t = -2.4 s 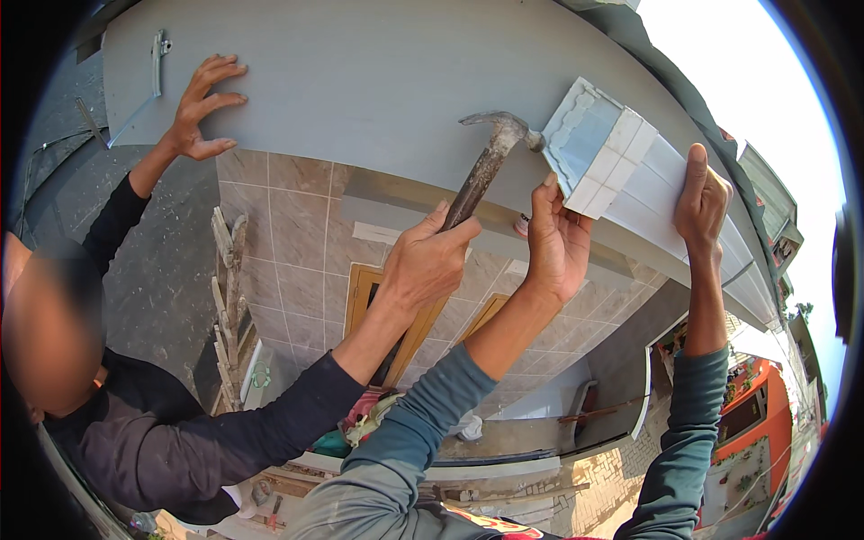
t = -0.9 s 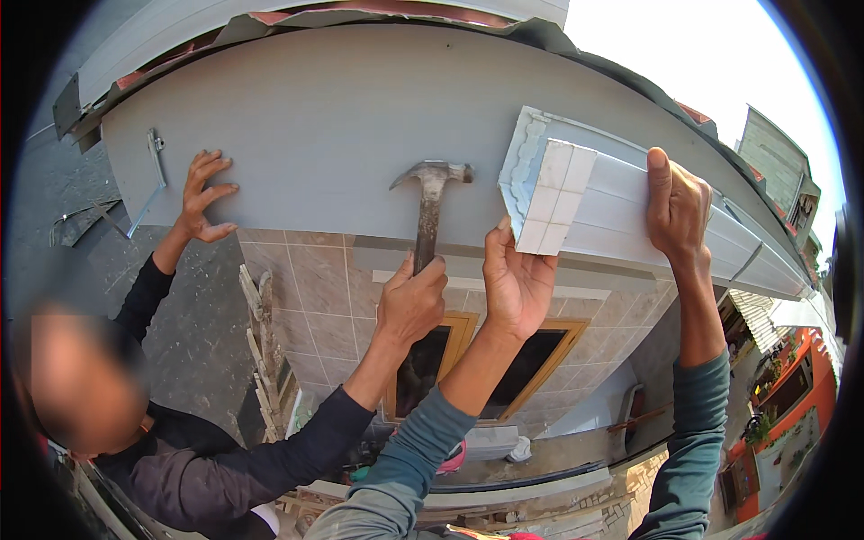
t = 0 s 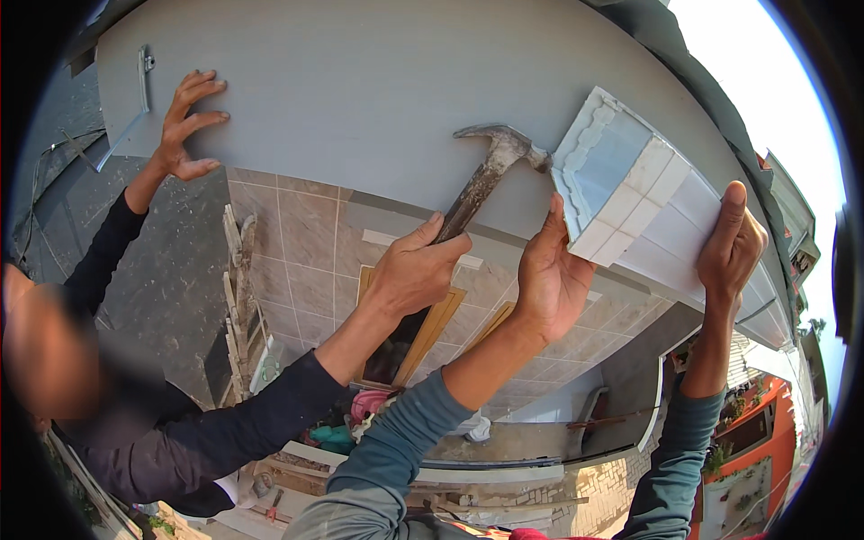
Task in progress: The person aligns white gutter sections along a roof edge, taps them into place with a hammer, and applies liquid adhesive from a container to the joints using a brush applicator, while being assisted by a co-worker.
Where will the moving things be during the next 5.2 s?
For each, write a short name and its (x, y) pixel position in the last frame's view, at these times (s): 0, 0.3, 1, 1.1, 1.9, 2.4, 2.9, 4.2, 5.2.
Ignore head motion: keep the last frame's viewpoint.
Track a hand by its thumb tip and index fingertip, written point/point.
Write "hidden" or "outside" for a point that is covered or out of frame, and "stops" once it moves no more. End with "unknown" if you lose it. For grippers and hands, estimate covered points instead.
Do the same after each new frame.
white gutter joint connector: (624, 193) (633, 197) (605, 194) (597, 191) (628, 192) (634, 193) (618, 187) (549, 176) (585, 180)
left hand: (551, 200)/(583, 186) (556, 202)/(583, 187) (548, 201)/(556, 185) (552, 202)/(561, 186) (578, 231)/(593, 198) (573, 230)/(593, 194) (570, 228)/(574, 204) (555, 252)/(532, 146) (626, 152)/(600, 145)
right hand: (736, 185)/(724, 232) (742, 187)/(726, 235) (723, 184)/(714, 227) (720, 184)/(711, 224) (733, 179)/(726, 229) (738, 183)/(725, 231) (727, 175)/(717, 224) (685, 165)/(663, 196) (683, 161)/(660, 184)

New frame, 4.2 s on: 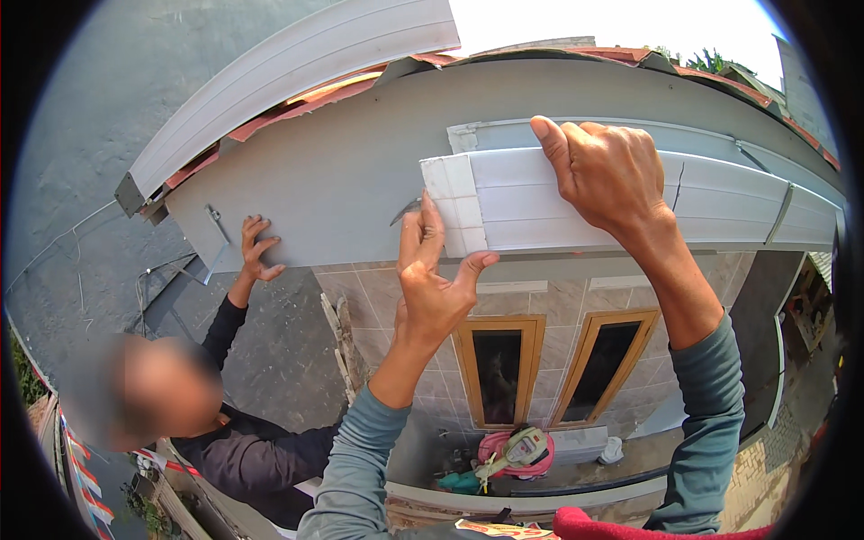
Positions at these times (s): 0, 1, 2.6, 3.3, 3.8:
white gutter joint connector: (455, 204) (466, 196) (483, 223) (542, 279) (491, 278)
left hand: (493, 255)/(429, 192) (474, 160)/(473, 163) (442, 163)/(449, 147) (391, 128)/(433, 131) (446, 132)/(448, 106)
right hand: (536, 129)/(569, 160) (544, 124)/(570, 149) (566, 217)/(571, 213) (568, 224)/(594, 214) (532, 296)/(545, 278)

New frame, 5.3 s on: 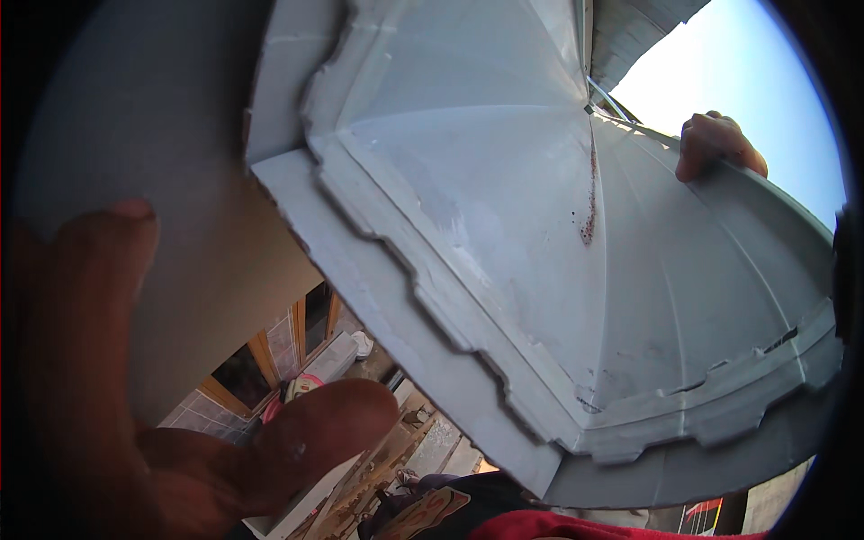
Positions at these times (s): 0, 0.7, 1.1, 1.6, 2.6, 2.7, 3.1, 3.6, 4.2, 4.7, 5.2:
white gutter joint connector: (473, 378) (550, 327) (659, 414) (701, 443) (288, 153) (290, 149) (400, 113) (428, 74) (398, 71) (489, 161) (469, 159)
right hand: (706, 198)/(675, 108) (699, 233)/(663, 125) (683, 188)/(685, 170) (703, 206)/(698, 186) (631, 155)/(602, 86) (633, 152)/(598, 81) (632, 112)/(596, 64) (631, 82)/(593, 48) (655, 86)/(594, 40) (657, 87)/(589, 47) unknown

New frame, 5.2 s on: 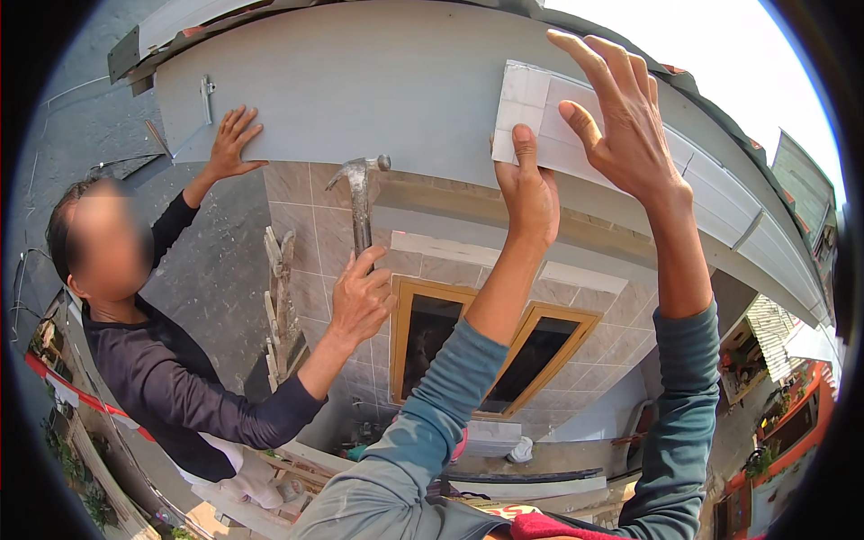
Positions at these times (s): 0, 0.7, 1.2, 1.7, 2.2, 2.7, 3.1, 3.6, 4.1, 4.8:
white gutter joint connector: (520, 113) (520, 114) (520, 115) (520, 114) (517, 116) (520, 116) (526, 119) (525, 121) (507, 136) (521, 120)
left hand: (517, 125)/(519, 107) (520, 129)/(524, 112) (525, 131)/(523, 111) (528, 132)/(532, 111) (527, 131)/(533, 110) (527, 133)/(536, 116) (477, 139)/(495, 115) (520, 167)/(502, 127) (510, 178)/(495, 145) (477, 100)/(501, 69)
right hand: (561, 92)/(567, 60) (592, 94)/(612, 114) (592, 97)/(612, 114) (593, 95)/(612, 113) (590, 94)/(611, 114) (592, 95)/(611, 115) (595, 94)/(617, 114) (596, 92)/(617, 116) (587, 106)/(612, 130) (591, 98)/(610, 117)

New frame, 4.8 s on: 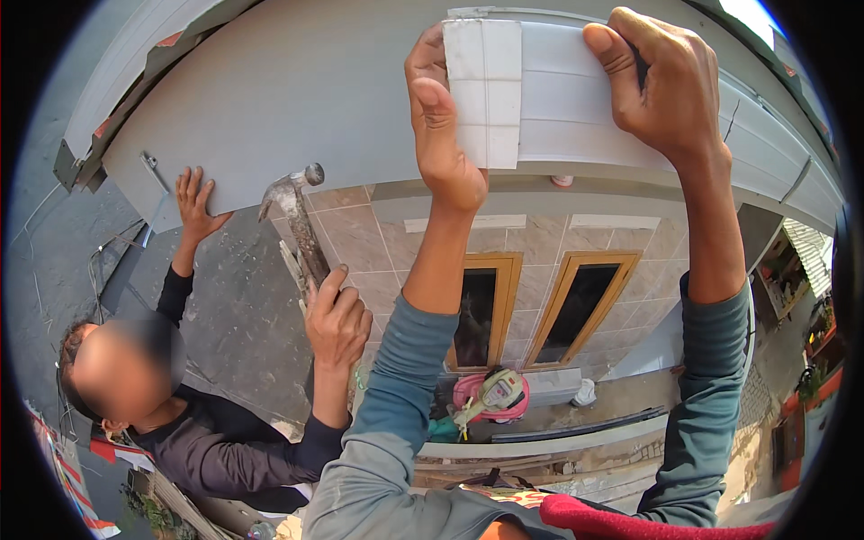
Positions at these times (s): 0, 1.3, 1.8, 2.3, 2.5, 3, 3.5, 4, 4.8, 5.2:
metal PVC glue can with white label: (562, 180) (562, 180) (562, 180) (549, 216) (543, 234) (521, 288) (496, 307) (512, 307) (524, 293) (517, 274)
white cap with brush applicator: hidden hidden hidden hidden hidden (530, 263) (507, 286) (529, 280) (627, 213) (642, 179)
white gutter joint connector: (483, 94) (495, 92) (495, 92) (461, 92) (484, 89) (480, 95) stops
left hand: (408, 88)/(440, 24) (467, 167)/(436, 75) (482, 143)/(432, 69) (480, 151)/(436, 87) (474, 157)/(426, 92) (511, 323)/(480, 238) (517, 334)/(492, 268) (519, 372)/(528, 309) (537, 367)/(545, 290) (545, 342)/(537, 249)
right hand: (582, 33)/(615, 53) (594, 26)/(622, 33) (565, 191)/(578, 169) (565, 163)/(577, 155) (551, 166)/(559, 160) (494, 308)/(531, 236) (470, 338)/(511, 262) (520, 309)/(521, 272) (633, 261)/(610, 184) (642, 199)/(628, 161)

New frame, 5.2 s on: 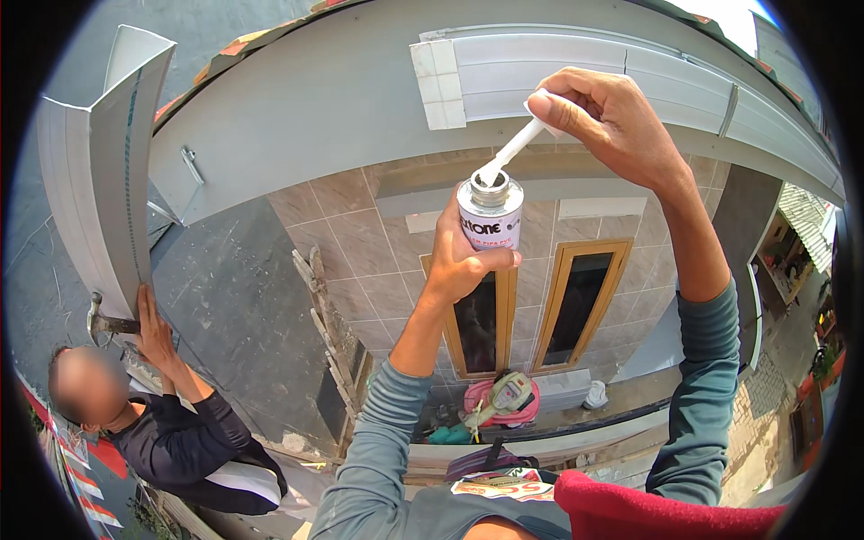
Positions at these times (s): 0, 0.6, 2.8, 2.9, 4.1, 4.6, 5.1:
metal PVC glue can with white label: (490, 217) (479, 149) (462, 177) (462, 177) (452, 194) (451, 197) (427, 214)
white cap with brush applicator: (545, 112) (547, 64) outside outside (475, 7) (532, 47) (522, 83)
left hand: (514, 258)/(500, 192) (523, 180)/(484, 136) (501, 198)/(468, 160) (501, 198)/(468, 160) (487, 214)/(457, 179) (484, 219)/(456, 182) (461, 232)/(433, 199)
right hand: (532, 113)/(542, 109) (526, 55)/(552, 73) (457, 6)/outside (458, 8)/outside (469, 19)/outside (522, 64)/(537, 25) (510, 106)/(523, 72)

